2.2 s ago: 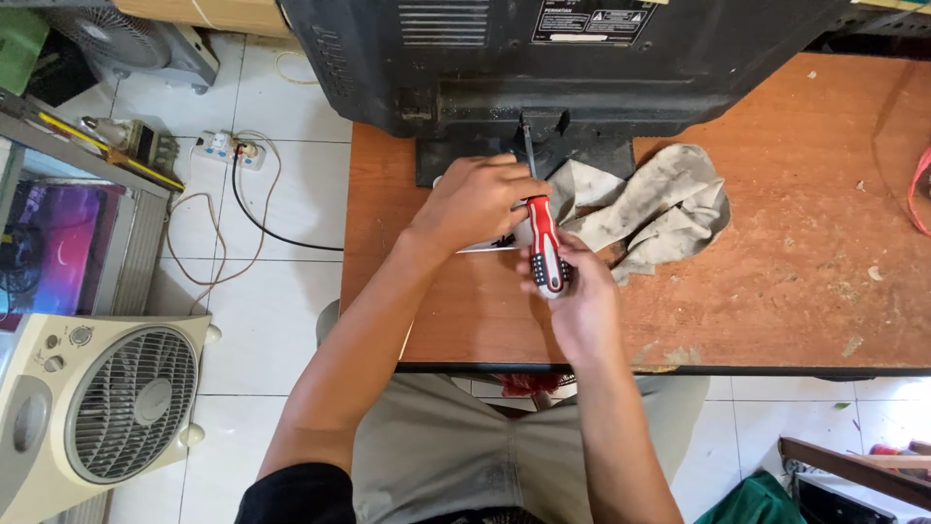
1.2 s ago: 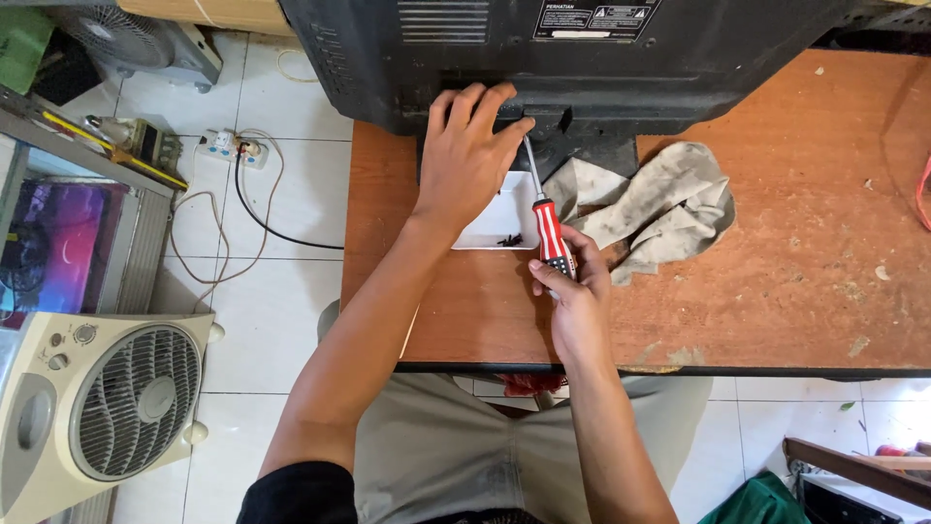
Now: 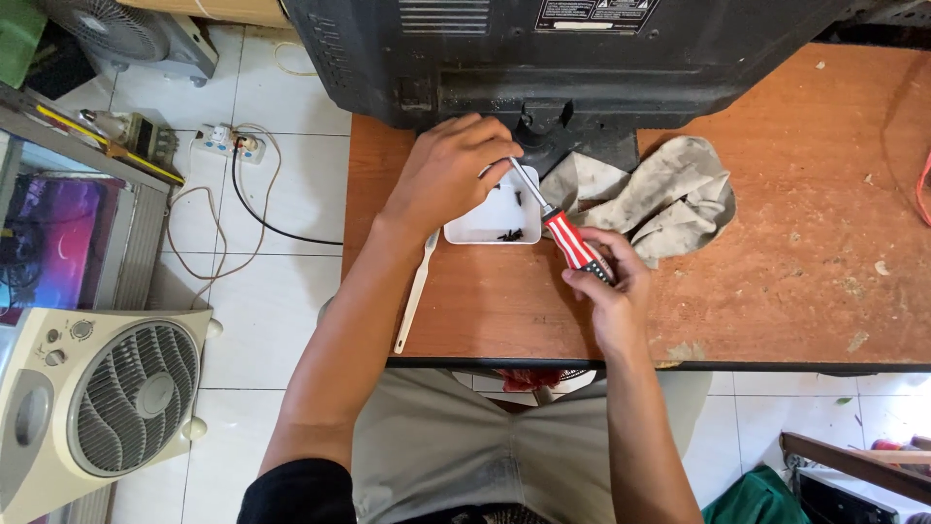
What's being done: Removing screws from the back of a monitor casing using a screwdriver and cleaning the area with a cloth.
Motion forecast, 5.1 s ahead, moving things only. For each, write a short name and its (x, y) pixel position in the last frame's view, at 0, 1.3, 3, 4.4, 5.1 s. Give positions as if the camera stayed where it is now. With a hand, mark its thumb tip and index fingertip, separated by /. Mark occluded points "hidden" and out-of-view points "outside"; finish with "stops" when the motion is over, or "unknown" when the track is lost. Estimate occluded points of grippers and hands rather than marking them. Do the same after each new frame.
screwdriver with stars-and-stripes handle: (569, 240) (572, 219) (575, 223) stops
black monitor: (550, 55) (552, 58) (555, 33) outside outside
left hand: (510, 159)/(511, 158) (469, 51)/(305, 17) (439, 58)/(282, 3) (444, 64)/(297, 15) (344, 58)/(341, 35)
right hand: (568, 272)/(582, 232) (582, 247)/(587, 214) (613, 231)/(620, 212) outside outside

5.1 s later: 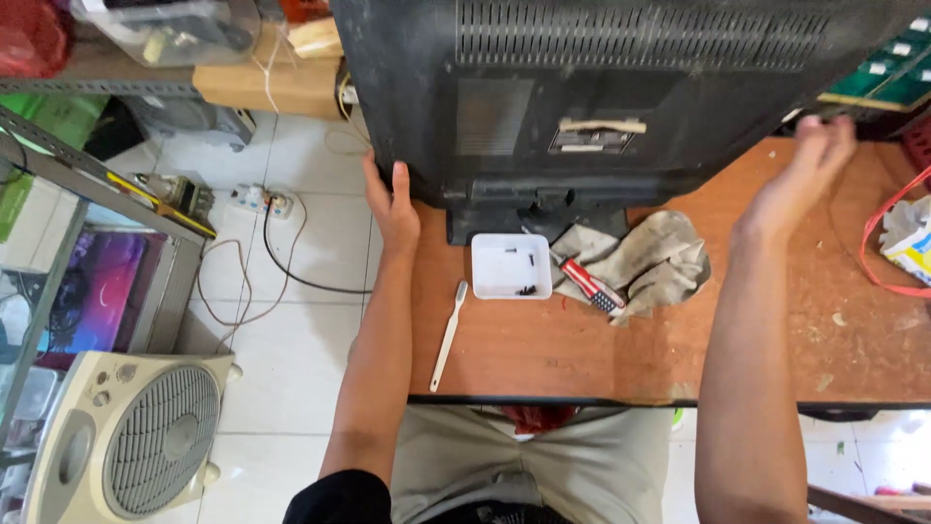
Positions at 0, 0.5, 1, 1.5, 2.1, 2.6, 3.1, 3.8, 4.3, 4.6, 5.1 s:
black monitor: (575, 102) (565, 125) (561, 129) (549, 119) (550, 127) (555, 143) (546, 141) (541, 148) stops
dirty grey cloth: (646, 262) (646, 262) (646, 262) (646, 262) (646, 262) (646, 262) (646, 262) (646, 262) (634, 267) (679, 239) (604, 239)
left hand: (398, 161)/(393, 142) (395, 166)/(390, 148) (394, 168)/(389, 147) (387, 163)/(384, 146) (390, 166)/(387, 149) (400, 170)/(395, 155) (429, 168)/(386, 141) (460, 172)/(360, 136) stops
right hand: (813, 122)/(838, 109) (707, 167)/(715, 166) (712, 169)/(719, 172) (700, 139)/(707, 133) (700, 149)/(707, 147) (702, 154)/(714, 125) (688, 151)/(704, 136) (570, 244)/(577, 224) (650, 252)/(646, 254) (752, 220)/(745, 238) (531, 211)/(525, 200)

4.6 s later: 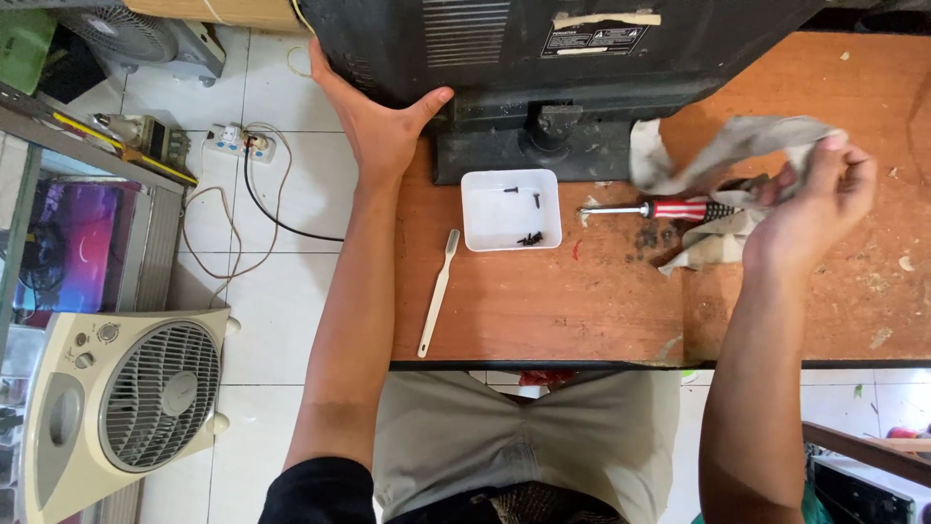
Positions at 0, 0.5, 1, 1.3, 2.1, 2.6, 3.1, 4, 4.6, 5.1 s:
dirty grey cloth: (742, 163) (661, 156) (647, 151) (638, 141) (673, 148) (678, 157) (674, 158) (676, 157) (674, 158) (673, 166)
right hand: (834, 136)/(820, 161) (541, 133)/(533, 118) (597, 98)/(602, 109) (568, 109)/(567, 98) (614, 110)/(602, 105) (606, 118)/(606, 112) (620, 114)/(627, 112) (606, 116)/(622, 130) (580, 124)/(579, 108) (617, 110)/(620, 116)

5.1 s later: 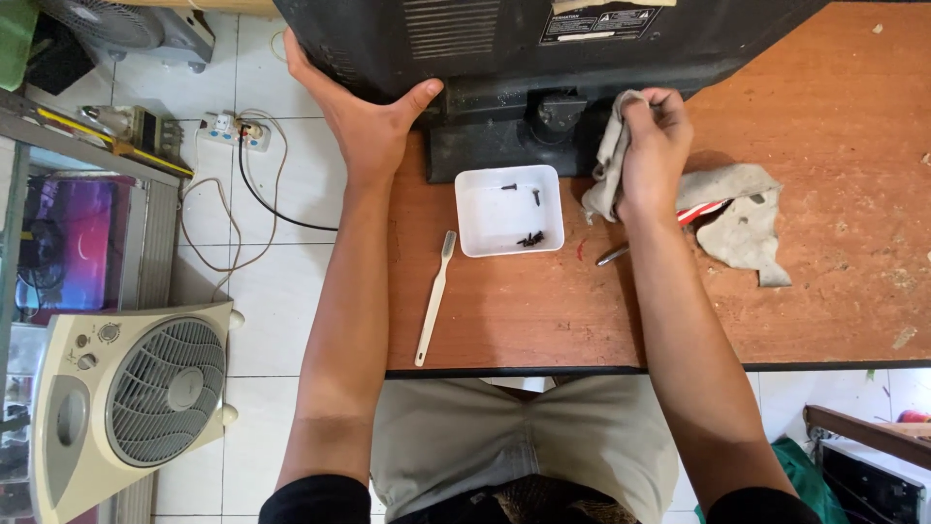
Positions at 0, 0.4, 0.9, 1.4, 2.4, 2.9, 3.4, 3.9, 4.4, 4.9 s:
dirty grey cloth: (691, 186) (690, 183) (676, 186) (684, 187) (643, 184) (642, 182) (641, 180) (644, 177) stops
white plastic screw tray: (509, 210) (509, 210) (509, 210) (509, 210) (509, 210) (509, 210) (509, 210) (509, 210) (486, 221) (485, 222)
right hand: (626, 101)/(629, 108) (577, 126)/(581, 121) (552, 116)/(560, 86) (577, 143)/(581, 134) (495, 197)/(515, 142) (493, 195)/(522, 142) (469, 189)/(511, 165) (488, 197)/(515, 161) (509, 193)/(542, 133) (502, 202)/(537, 144)

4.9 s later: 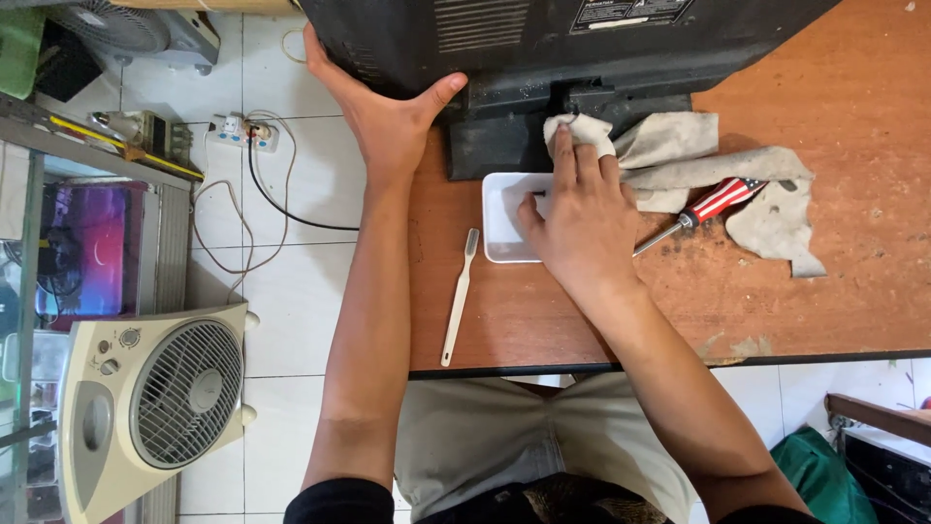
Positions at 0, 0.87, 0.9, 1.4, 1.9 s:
black monitor: (579, 39) (577, 36) (578, 36) (579, 26) (582, 13)
dirty grey cloth: (684, 166) (684, 164) (685, 164) (685, 164) (717, 162)
right hand: (529, 196)/(564, 135) (530, 182)/(575, 110) (530, 181)/(574, 110) (526, 181)/(571, 106) (617, 158)/(623, 133)

